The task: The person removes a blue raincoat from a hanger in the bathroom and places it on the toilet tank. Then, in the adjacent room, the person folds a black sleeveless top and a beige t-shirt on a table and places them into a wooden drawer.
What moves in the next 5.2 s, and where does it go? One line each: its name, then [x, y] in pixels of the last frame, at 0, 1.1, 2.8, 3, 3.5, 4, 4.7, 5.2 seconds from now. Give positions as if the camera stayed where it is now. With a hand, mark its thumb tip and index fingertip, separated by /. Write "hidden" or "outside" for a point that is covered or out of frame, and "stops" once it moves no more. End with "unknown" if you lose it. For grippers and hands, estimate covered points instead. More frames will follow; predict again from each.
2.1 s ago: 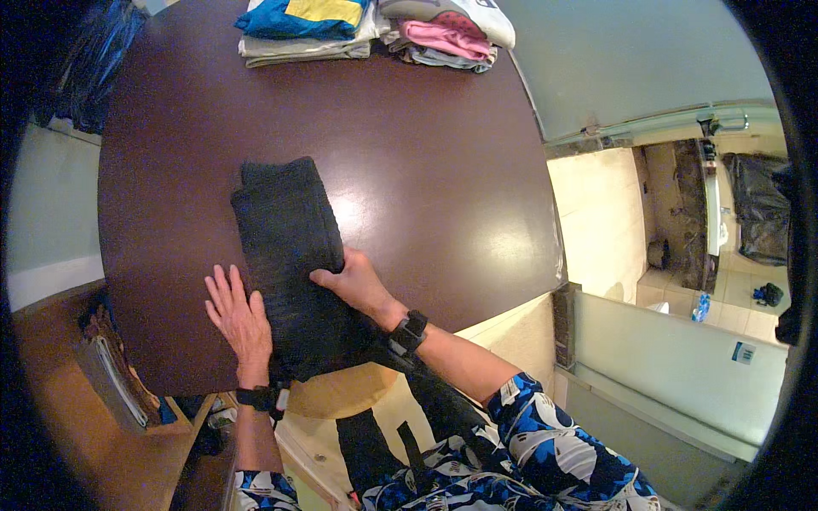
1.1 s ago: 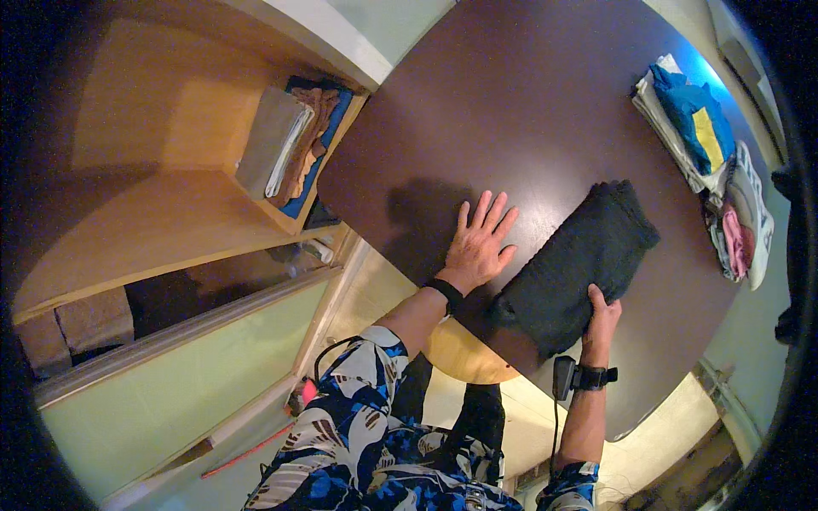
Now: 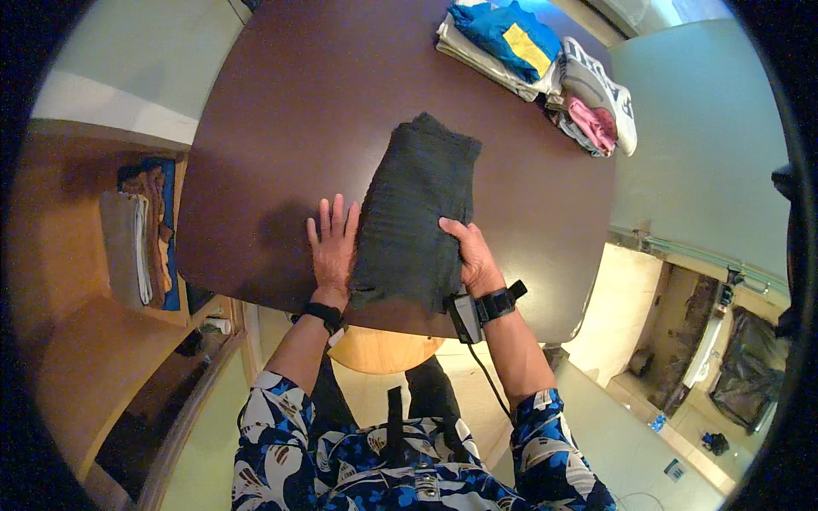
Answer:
folded black garment: [417, 211] [307, 230] [111, 215] [101, 231] stops
left hand: [358, 236]/[354, 204] [292, 255]/[289, 243] [117, 237]/[108, 242] [142, 199]/[135, 187] [287, 226]/[281, 195] [391, 133]/[385, 123] [457, 54]/[457, 65] [453, 58]/[454, 61]
right hand: [442, 220]/[433, 214] [331, 242]/[334, 232] [351, 229]/[340, 186] [338, 234]/[325, 192] [327, 234]/[320, 200] [475, 212]/[488, 184] [453, 214]/[472, 183] [455, 224]/[474, 193]

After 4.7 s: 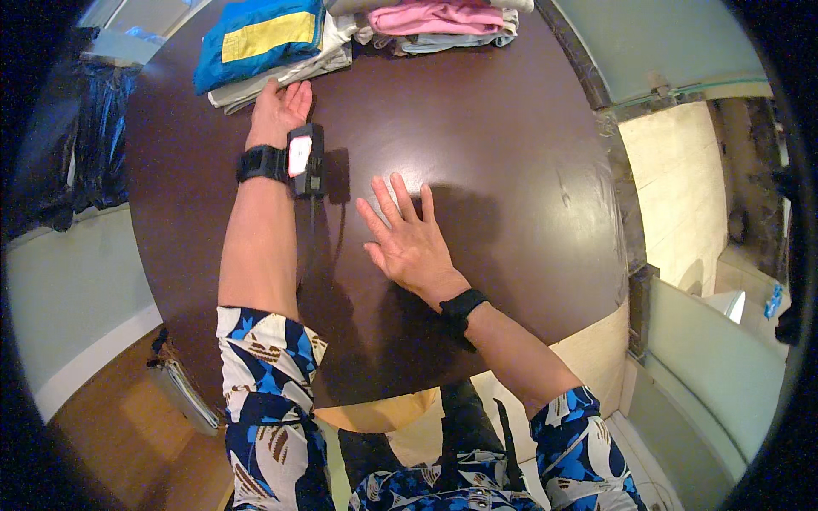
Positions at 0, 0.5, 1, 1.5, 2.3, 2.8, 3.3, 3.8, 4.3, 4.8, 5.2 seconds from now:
clothes stack with blue and yellow top: [271, 46] [257, 55] [263, 164] [244, 297] [219, 350] [194, 395] [176, 391] [150, 385] [179, 375] [156, 399] [156, 399]
left hand: [269, 79]/[285, 82] [275, 82]/[281, 81] [251, 207]/[257, 201] [221, 340]/[234, 329] [231, 360]/[242, 338] [251, 401]/[234, 382] [203, 384]/[202, 363] [159, 402]/[154, 390] [207, 393]/[200, 392] [211, 332]/[205, 323] [317, 272]/[292, 243]
right hand: [368, 246]/[361, 202] [376, 257]/[368, 212] [406, 243]/[398, 204] [407, 209]/[401, 170] [289, 296]/[296, 291] [220, 363]/[232, 332] [227, 362]/[229, 334] [174, 403]/[166, 377] [277, 405]/[277, 398] [317, 375]/[316, 369] [421, 241]/[418, 232]

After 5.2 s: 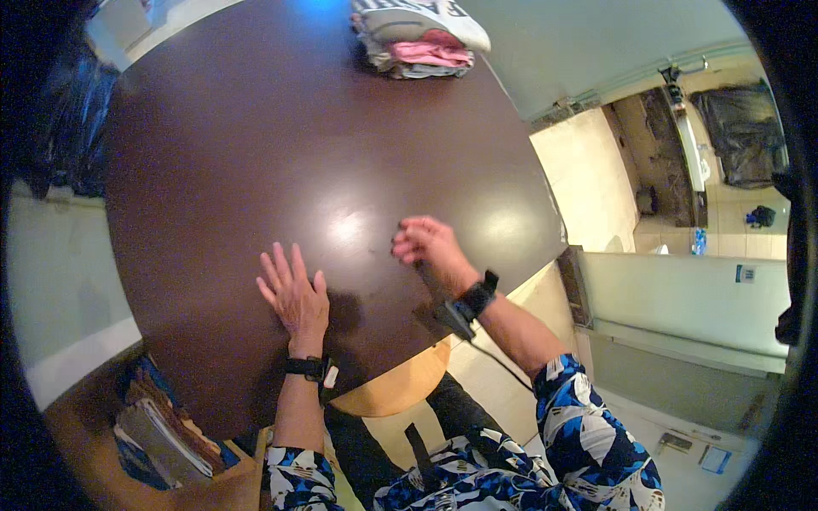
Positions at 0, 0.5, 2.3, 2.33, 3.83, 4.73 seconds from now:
clothes stack with white lettered top and pink garment: [417, 36] [417, 36] [400, 86] [410, 85] [469, 153] [474, 144]
left hand: [315, 275]/[291, 246] [308, 286]/[287, 255] [269, 123]/[277, 133] [278, 112]/[289, 124] [359, 201]/[353, 207] [305, 198]/[307, 209]
right hand: [413, 229]/[406, 225] [414, 111]/[414, 106] [412, 205]/[411, 204] [412, 191]/[410, 193] [370, 166]/[359, 195] [374, 178]/[358, 204]

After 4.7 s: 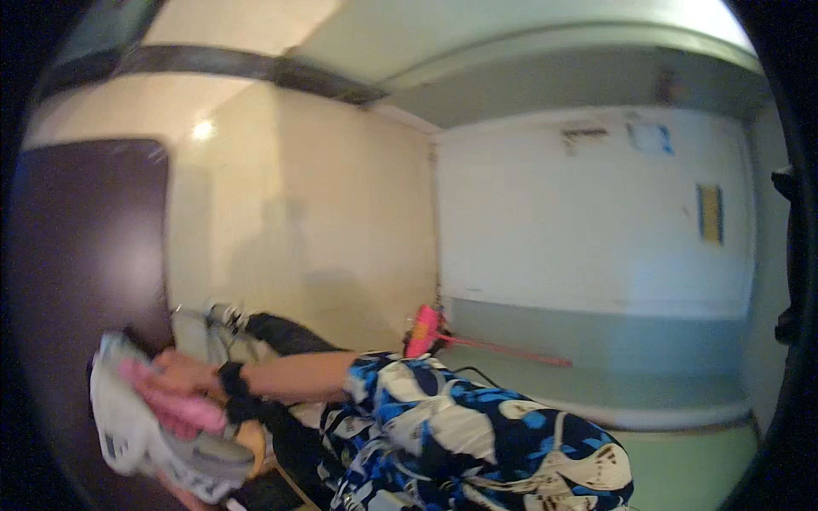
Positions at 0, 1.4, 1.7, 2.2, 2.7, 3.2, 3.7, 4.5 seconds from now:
clothes stack with white lettered top and pink garment: [164, 422] [151, 401] [155, 432] outside outside outside outside outside
left hand: [162, 423]/[167, 415] [165, 424]/[156, 412] [164, 440]/[153, 426] outside [231, 502]/outside [213, 498]/outside [239, 498]/outside [209, 439]/[206, 479]
right hand: [150, 383]/[169, 389] [161, 281]/[164, 296] [147, 319]/[149, 321] [205, 493]/[203, 494] [240, 408]/[242, 408] [235, 350]/[238, 353] [208, 296]/[209, 300] [195, 239]/[172, 240]

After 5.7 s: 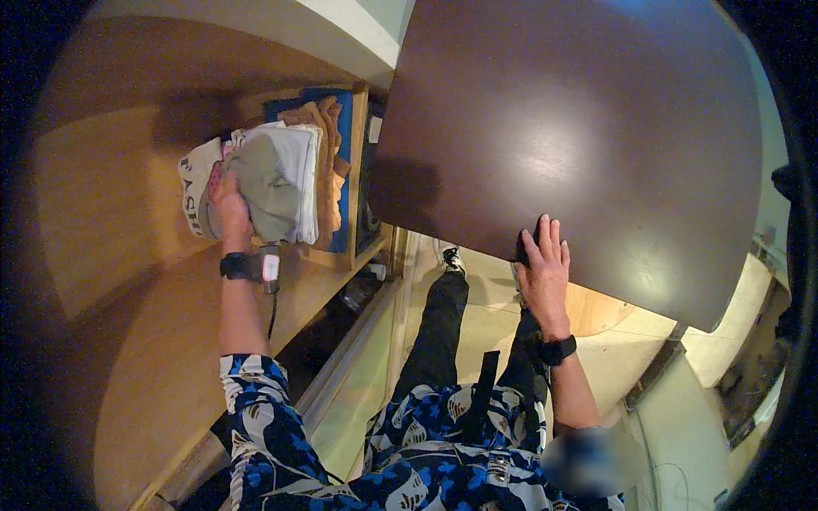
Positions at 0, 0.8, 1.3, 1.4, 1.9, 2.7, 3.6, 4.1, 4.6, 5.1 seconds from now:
beige t-shirt: [263, 185] [556, 204] [547, 197] [548, 195] [552, 201] [625, 175] [724, 215] [730, 245] [711, 228] [658, 152]
left hand: [234, 167]/[241, 161] [505, 226]/[500, 194] [500, 238]/[507, 198] [497, 227]/[506, 193] [496, 195]/[499, 178] [588, 66]/[597, 62] unknown
right hand: [522, 264]/[528, 234] [601, 257]/[591, 253] [600, 257]/[613, 241] [598, 256]/[613, 230] [619, 235]/[620, 224] [722, 223]/[717, 211] [793, 249]/[790, 231] unknown

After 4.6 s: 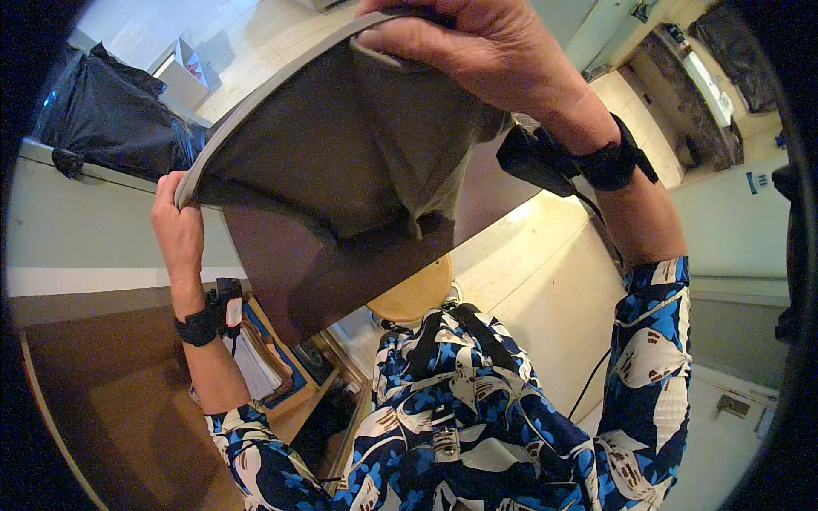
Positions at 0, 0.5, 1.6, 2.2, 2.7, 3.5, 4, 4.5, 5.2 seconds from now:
beige t-shirt: [345, 134] [263, 167] [335, 301] [341, 304] [331, 313] [431, 310] [434, 308] [382, 240] [396, 268]
left hand: [188, 193]/[190, 174] [166, 270]/[164, 256] [356, 230]/[360, 208] [349, 240]/[344, 218] [357, 268]/[363, 256] [355, 355]/[368, 351] [314, 345]/[319, 342] [223, 274]/[229, 269] [296, 341]/[295, 342]
right hand: [364, 36]/[379, 35] outside [387, 257]/[384, 250] [402, 248]/[380, 268] [411, 285]/[396, 272] [516, 240]/[496, 236] [539, 235]/[529, 233] [511, 149]/[508, 153] [523, 250]/[524, 254]

